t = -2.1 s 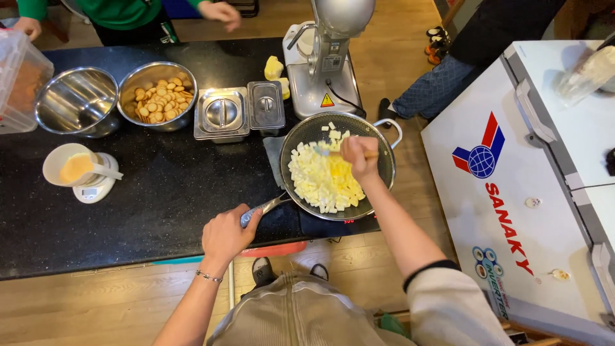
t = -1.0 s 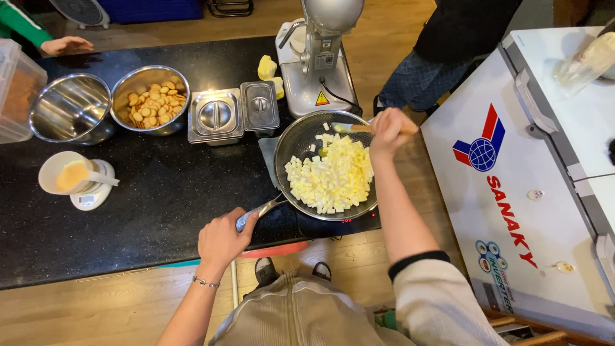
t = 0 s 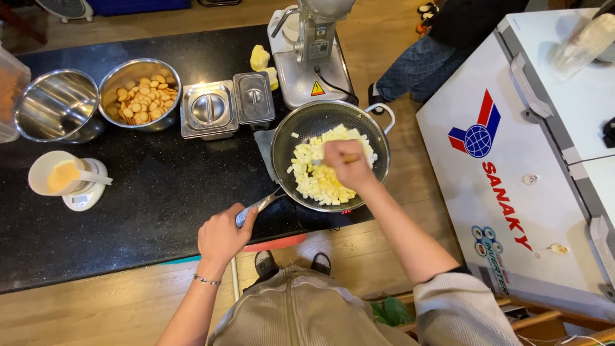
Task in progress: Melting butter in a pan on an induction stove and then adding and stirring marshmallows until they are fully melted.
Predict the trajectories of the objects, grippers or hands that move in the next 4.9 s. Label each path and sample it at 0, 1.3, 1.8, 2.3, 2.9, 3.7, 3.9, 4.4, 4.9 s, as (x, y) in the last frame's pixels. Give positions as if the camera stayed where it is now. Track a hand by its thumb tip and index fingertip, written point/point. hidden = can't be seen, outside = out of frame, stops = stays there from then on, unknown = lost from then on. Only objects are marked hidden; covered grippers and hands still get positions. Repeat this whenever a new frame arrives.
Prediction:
wooden-handled spatula with light blue head: (336, 160) (368, 171) (345, 186) (335, 181) (334, 188) (382, 141) (370, 140) (340, 178) (401, 173)
right hand: (326, 150)/(336, 172) (410, 165)/(385, 184) (350, 184)/(346, 208) (356, 173)/(345, 201) (346, 180)/(337, 207) (422, 116)/(403, 140) (413, 110)/(397, 136) (342, 167)/(349, 195) (441, 155)/(419, 175)

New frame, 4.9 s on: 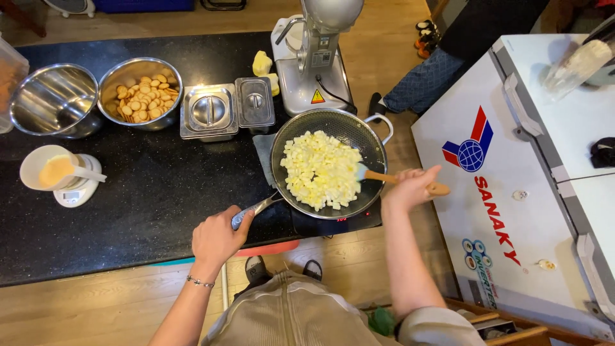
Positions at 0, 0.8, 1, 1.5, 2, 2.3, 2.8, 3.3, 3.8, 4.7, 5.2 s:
wooden-handled spatula with light blue head: (399, 181) (332, 190) (369, 160) (362, 144) (341, 184) (356, 170) (390, 154) (361, 155) (371, 159) (359, 170) (372, 147)
right hand: (438, 165)/(416, 184) (325, 190)/(333, 206) (395, 146)/(381, 167) (396, 118)/(385, 138) (340, 175)/(346, 193) (364, 163)/(361, 187) (404, 141)/(397, 168) (394, 130)/(388, 154) (370, 139)/(373, 165) (360, 154)/(369, 173) (382, 127)/(384, 151)

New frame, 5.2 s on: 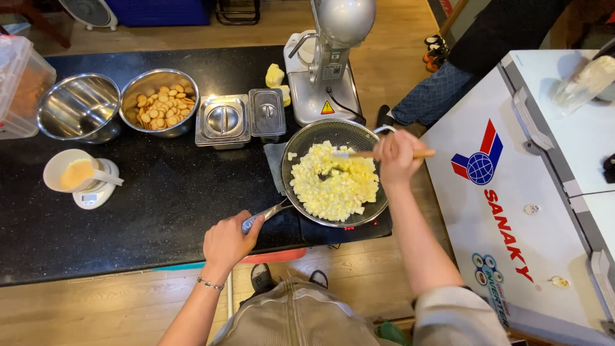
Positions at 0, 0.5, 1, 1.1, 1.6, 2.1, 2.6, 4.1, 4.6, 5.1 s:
wooden-handled spatula with light blue head: (381, 155) (332, 183) (375, 174) (396, 184) (369, 171) (415, 168) (349, 184) (365, 176) (378, 167) (362, 183)
right hand: (391, 136)/(392, 159) (327, 163)/(342, 179) (386, 152)/(389, 175) (399, 158)/(404, 184) (382, 158)/(372, 182) (444, 149)/(423, 173) (361, 185)/(357, 199) (368, 166)/(361, 181) (413, 151)/(402, 170) (376, 164)/(371, 189)

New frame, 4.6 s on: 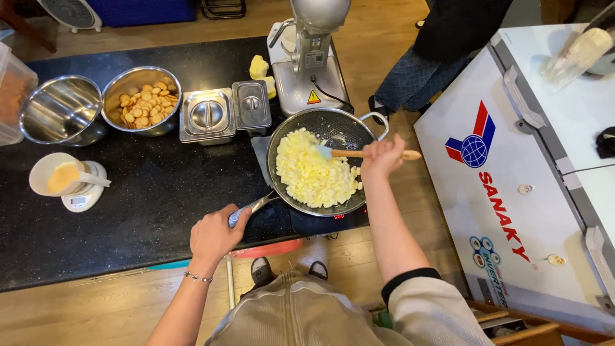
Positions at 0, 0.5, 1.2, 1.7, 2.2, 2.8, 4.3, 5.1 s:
wooden-handled spatula with light blue head: (365, 154) (348, 170) (339, 129) (341, 168) (377, 168) (343, 162) (344, 163) (345, 169)
right hand: (399, 136)/(390, 155) (361, 150)/(356, 175) (367, 88)/(364, 111) (343, 159)/(343, 179) (431, 157)/(409, 177) (353, 145)/(356, 174) (352, 147)/(357, 171) (349, 150)/(362, 172)

